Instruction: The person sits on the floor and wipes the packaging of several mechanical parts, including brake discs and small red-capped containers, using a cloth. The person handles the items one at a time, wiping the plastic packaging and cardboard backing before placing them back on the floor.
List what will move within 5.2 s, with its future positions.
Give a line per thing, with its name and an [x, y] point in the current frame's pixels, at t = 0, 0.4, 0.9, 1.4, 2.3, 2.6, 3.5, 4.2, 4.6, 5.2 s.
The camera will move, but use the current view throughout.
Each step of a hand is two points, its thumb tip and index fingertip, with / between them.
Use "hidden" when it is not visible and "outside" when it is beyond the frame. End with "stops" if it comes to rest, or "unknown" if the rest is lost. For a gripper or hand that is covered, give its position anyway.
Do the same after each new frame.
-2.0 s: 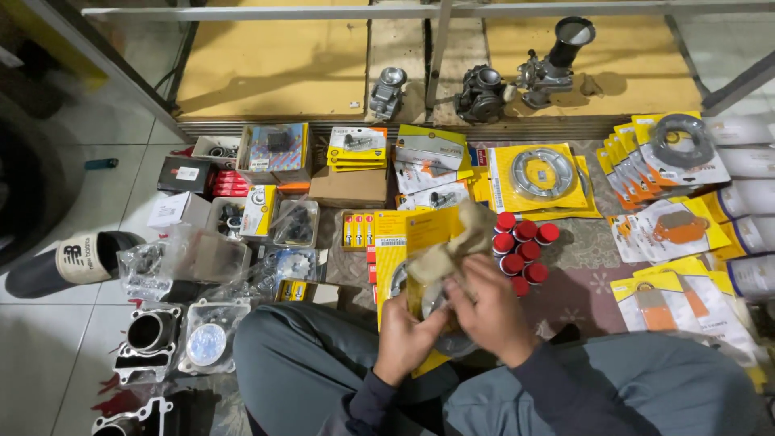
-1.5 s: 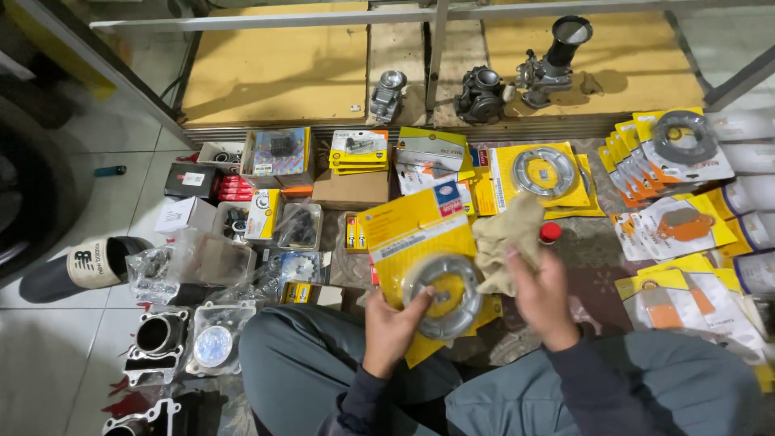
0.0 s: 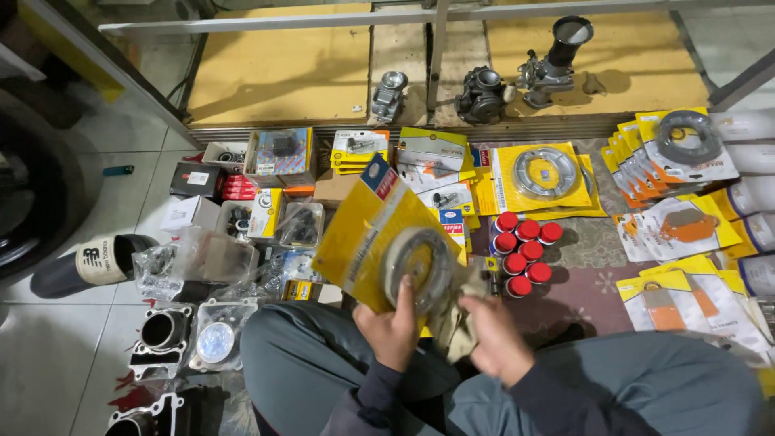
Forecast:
beige cloth: [458, 317] [462, 289] [482, 286] [502, 247] [479, 255] [485, 260] [462, 306] [448, 280] [455, 280] [447, 280]
yellow brake shoe package: [390, 242] [414, 244] [454, 271] [449, 322] [433, 315] [448, 322] [407, 286] [436, 312] [451, 317] [434, 309]
left hand: [405, 277]/[399, 272] [432, 294]/[422, 281] [462, 322]/[441, 277] [393, 283]/[439, 287] [418, 292]/[417, 277] [427, 293]/[429, 282] [397, 274]/[390, 263] [424, 289]/[424, 276] [439, 292]/[437, 279] [429, 287]/[421, 274]
right hand: [465, 293]/[454, 286] [483, 279]/[469, 267] [503, 262]/[487, 250] [478, 262]/[482, 248] [474, 271]/[474, 252] [479, 272]/[478, 249] [458, 297]/[453, 282] [451, 317]/[443, 287] [461, 301]/[468, 270] [453, 305]/[463, 269]

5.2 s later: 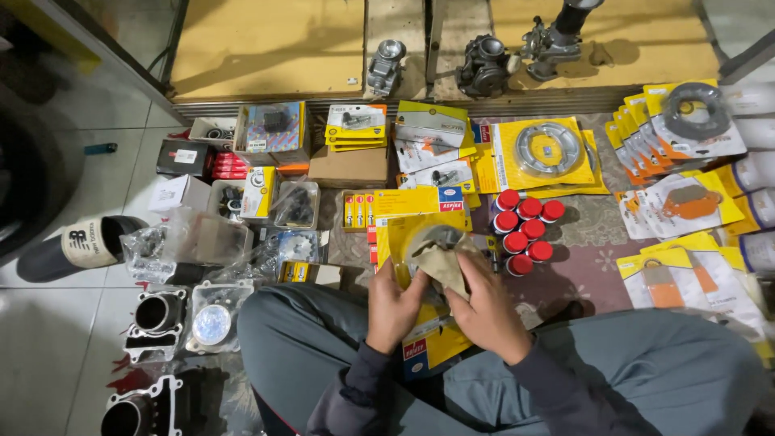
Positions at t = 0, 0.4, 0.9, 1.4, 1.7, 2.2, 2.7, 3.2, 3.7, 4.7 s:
beige cloth: [443, 262] [443, 259] [427, 273] [430, 260] [484, 248] [496, 257] [557, 226] [538, 215] [510, 227] [514, 235]
yellow brake shoe package: [430, 291] [430, 293] [414, 282] [431, 290] [449, 296] [460, 310] [467, 311] [465, 314] [445, 284] [433, 270]
left hand: [425, 269]/[417, 256] [423, 266]/[416, 254] [402, 256]/[400, 250] [402, 267]/[411, 257] [425, 265]/[425, 280] [441, 287]/[426, 308] [437, 287]/[421, 307] [431, 278]/[435, 289] [385, 255]/[403, 252] [402, 261]/[411, 242]
right hand: [450, 286]/[459, 250] [442, 292]/[433, 260] [442, 310]/[428, 283] [440, 292]/[427, 244] [499, 247]/[492, 226] [488, 267]/[480, 245] [542, 221]/[533, 223] [533, 209]/[524, 207] [508, 234]/[497, 218] [498, 249]/[492, 243]

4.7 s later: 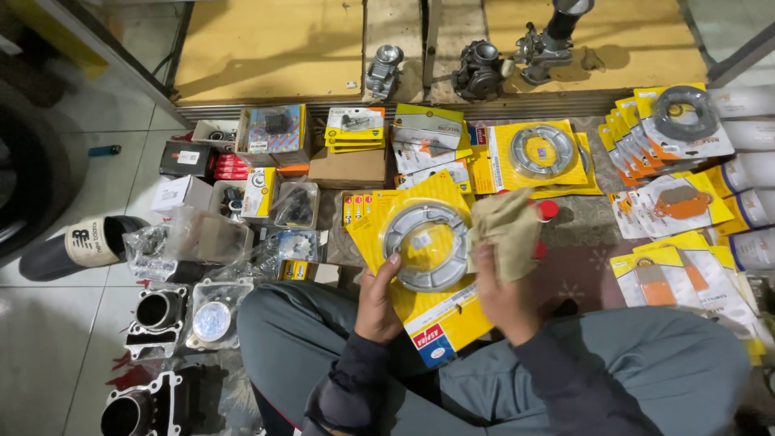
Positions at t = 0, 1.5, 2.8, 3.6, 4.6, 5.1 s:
beige cloth: [505, 230] [390, 319] [469, 244] [465, 256] [514, 246] [513, 285]
yellow brake shoe package: [426, 266] [418, 258] [404, 240] [410, 237] [465, 325] [448, 343]
left hand: [395, 258]/[404, 239] [363, 257]/[389, 247] [377, 261]/[377, 232] [379, 258]/[377, 235] [429, 290]/[438, 272] [423, 296]/[436, 290]
right hand: [489, 244]/[483, 239] [400, 341]/[381, 317] [488, 245]/[491, 222] [475, 247]/[480, 230] [517, 245]/[510, 225] [507, 285]/[491, 259]

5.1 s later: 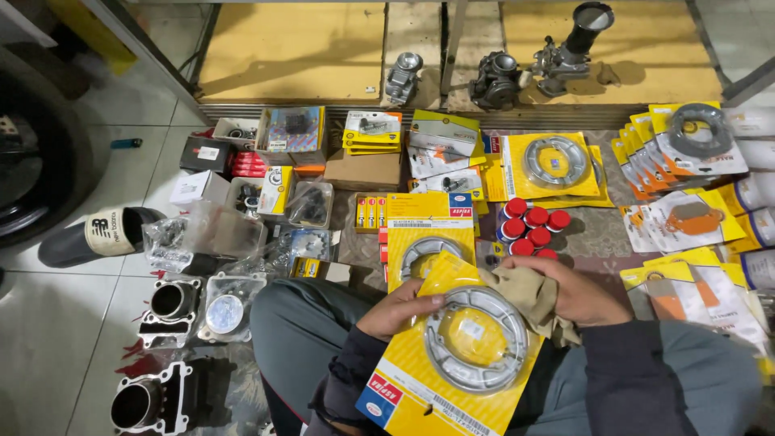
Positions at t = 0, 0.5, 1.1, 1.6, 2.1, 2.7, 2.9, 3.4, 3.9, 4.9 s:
beige cloth: [527, 294] [498, 275] [521, 235] [493, 254] [553, 227] [630, 228] [624, 220] [669, 236] [619, 241] [522, 251]
yellow brake shoe package: [454, 351] [435, 216] [447, 247] [436, 249] [431, 256] [421, 249] stops
yellow brake shoe package: [547, 165] [547, 165] [547, 165] [547, 165] [547, 165] [557, 152] [563, 152] [602, 149] [474, 231] [422, 238]
left hand: [437, 300]/[449, 296] [413, 284]/[436, 236] [426, 277]/[431, 261] [431, 259]/[404, 250] [436, 248]/[406, 221] [593, 179]/[562, 122] [594, 178]/[565, 126] [625, 197]/[626, 96] [496, 321]/[473, 237] [413, 266]/[419, 246]
right hand: [520, 295]/[505, 268] [501, 266]/[500, 248] [516, 240]/[512, 253] [483, 255]/[490, 248] [561, 220]/[557, 211] [675, 221]/[663, 213] [668, 209]/[657, 200] [714, 226]/[702, 215] [534, 246]/[518, 237] [561, 230]/[523, 218]

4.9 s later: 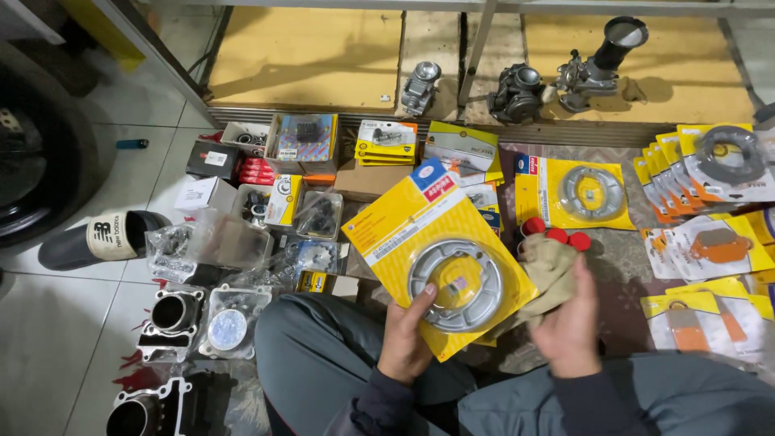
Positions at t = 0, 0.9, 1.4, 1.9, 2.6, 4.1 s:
beige cloth: [542, 276] [497, 291] [492, 300] [474, 289] [535, 255] [431, 359]
yellow brake shoe package: [438, 258] [493, 312] [497, 307] [495, 312] [485, 309] [402, 253]
left hand: [430, 289]/[436, 267] [482, 342]/[480, 291] [478, 347]/[484, 308] [484, 346]/[483, 295] [478, 337]/[476, 288] [396, 276]/[385, 263]
right hand: [586, 258]/[544, 241] [525, 299]/[506, 275] [484, 331]/[471, 316] [485, 306]/[474, 289] [551, 273]/[547, 250] [444, 365]/[428, 343]

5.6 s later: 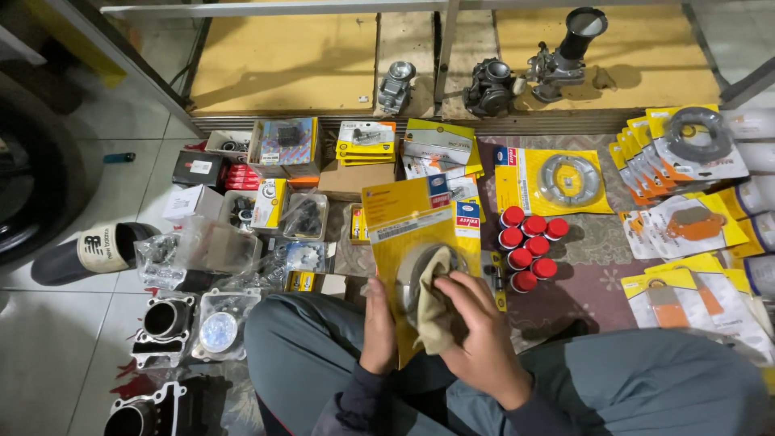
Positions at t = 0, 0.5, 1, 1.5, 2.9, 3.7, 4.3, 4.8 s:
beige cloth: [435, 303] [485, 297] [529, 292] [511, 281] [485, 285] [667, 269] [630, 248] [621, 250]
yellow brake shoe package: [414, 260] [465, 288] [487, 267] [424, 244] [431, 255] [436, 246] stops
left hand: [373, 280]/[403, 267] [456, 314]/[413, 242] [457, 306]/[422, 249] [420, 294]/[415, 272] [422, 264]/[378, 245] [533, 235]/[511, 207] [522, 178]/[483, 166] [522, 155]/[515, 152]
right hand: [428, 328]/[440, 282] [511, 289]/[480, 268] [523, 272]/[493, 257] [521, 276]/[523, 258] [487, 263]/[486, 247] [740, 250]/[687, 217] [691, 239]/[657, 218] [676, 238]/[647, 219]

